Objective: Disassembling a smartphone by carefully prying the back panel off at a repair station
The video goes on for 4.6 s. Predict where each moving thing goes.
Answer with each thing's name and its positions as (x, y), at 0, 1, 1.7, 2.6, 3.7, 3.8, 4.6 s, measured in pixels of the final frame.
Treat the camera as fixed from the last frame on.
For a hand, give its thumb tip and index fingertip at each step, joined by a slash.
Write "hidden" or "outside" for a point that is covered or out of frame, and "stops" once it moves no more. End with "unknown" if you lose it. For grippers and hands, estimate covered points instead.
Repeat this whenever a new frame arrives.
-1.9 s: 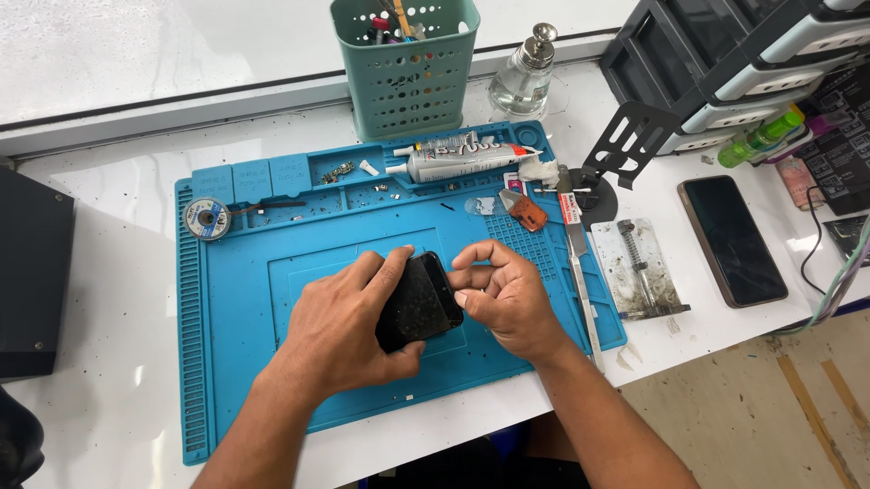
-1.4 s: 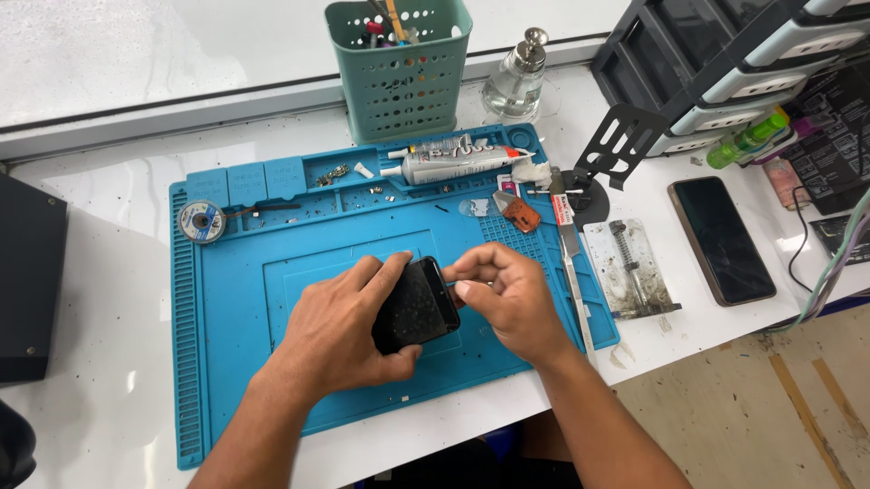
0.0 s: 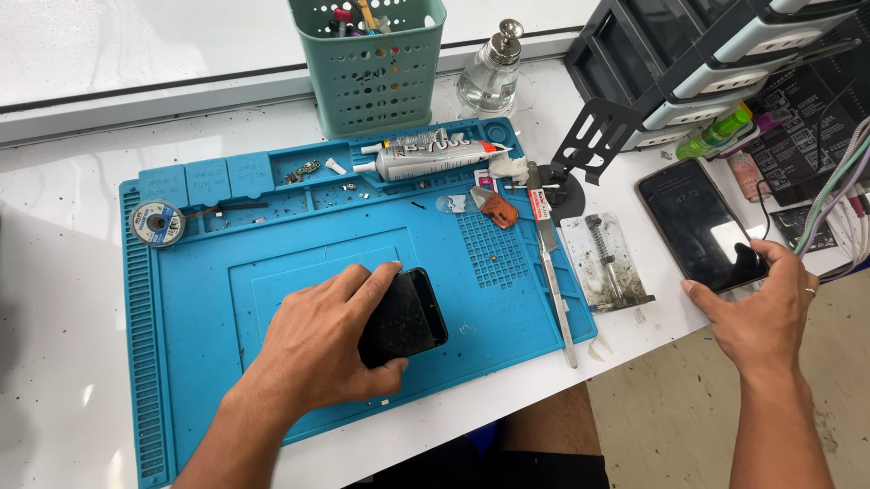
black smartphone with scuffed screen: (387, 322) (389, 324) (389, 324) (389, 322) (387, 326) (377, 317) (363, 277)
smartphone in a brown case: (700, 228) (700, 230) (700, 229) (692, 233) (690, 243) stops
left hand: (397, 366)/(397, 271) (401, 366)/(400, 271) (399, 366)/(401, 272) (402, 364)/(400, 268) (417, 354)/(373, 246) (406, 334)/(370, 241) (394, 328)/(347, 232)
right hand: (690, 285)/(757, 247) (690, 284)/(749, 253) (692, 284)/(745, 257) (692, 282)/(737, 256) (423, 302)/(417, 241) (412, 323)/(404, 262) (392, 371)/(388, 309)

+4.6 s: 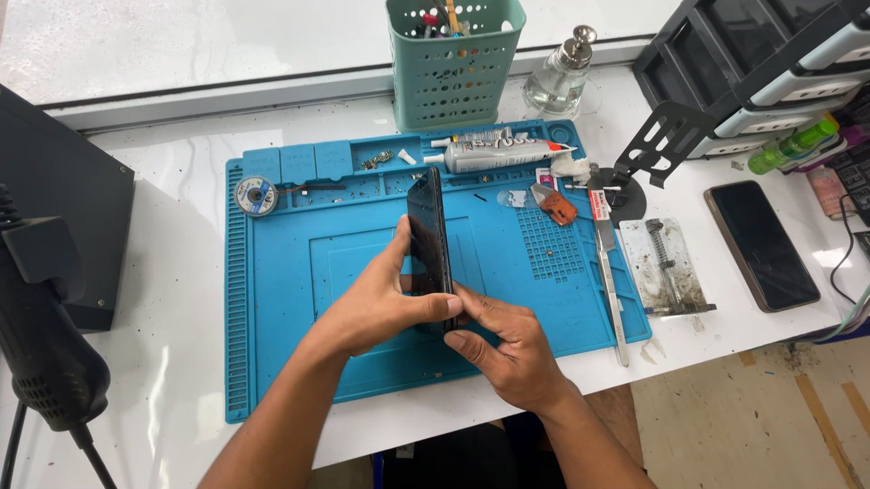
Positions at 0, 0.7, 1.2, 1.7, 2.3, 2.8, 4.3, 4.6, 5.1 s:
black smartphone with scuffed screen: (431, 251) (433, 262) (421, 260) (422, 249) (430, 248) (435, 254) (451, 242) (458, 245) (462, 248)
left hand: (459, 297)/(416, 212) (444, 324)/(422, 207) (432, 315)/(453, 243) (431, 303)/(444, 225) (440, 318)/(438, 218) (439, 322)/(457, 255) (432, 309)/(427, 205) (430, 317)/(430, 212) (433, 321)/(432, 217)
right hand: (451, 339)/(450, 284) (449, 346)/(449, 295) (442, 345)/(447, 294) (444, 327)/(446, 275) (449, 339)/(450, 280) (453, 348)/(457, 284) (507, 265)/(504, 213) (518, 255)/(519, 208) (520, 257)/(515, 214)

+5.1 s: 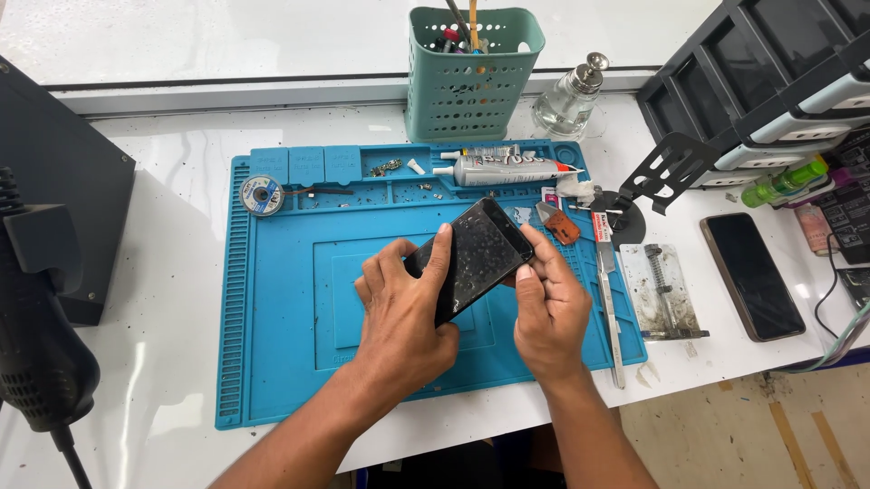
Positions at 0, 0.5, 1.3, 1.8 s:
black smartphone with scuffed screen: (469, 261) (476, 268) (470, 277) (468, 279)
left hand: (435, 332)/(442, 228) (444, 335)/(453, 238) (455, 329)/(445, 244) (462, 333)/(438, 239)
right hand: (527, 274)/(524, 231) (534, 271)/(529, 233) (530, 267)/(516, 235) (510, 266)/(515, 238)

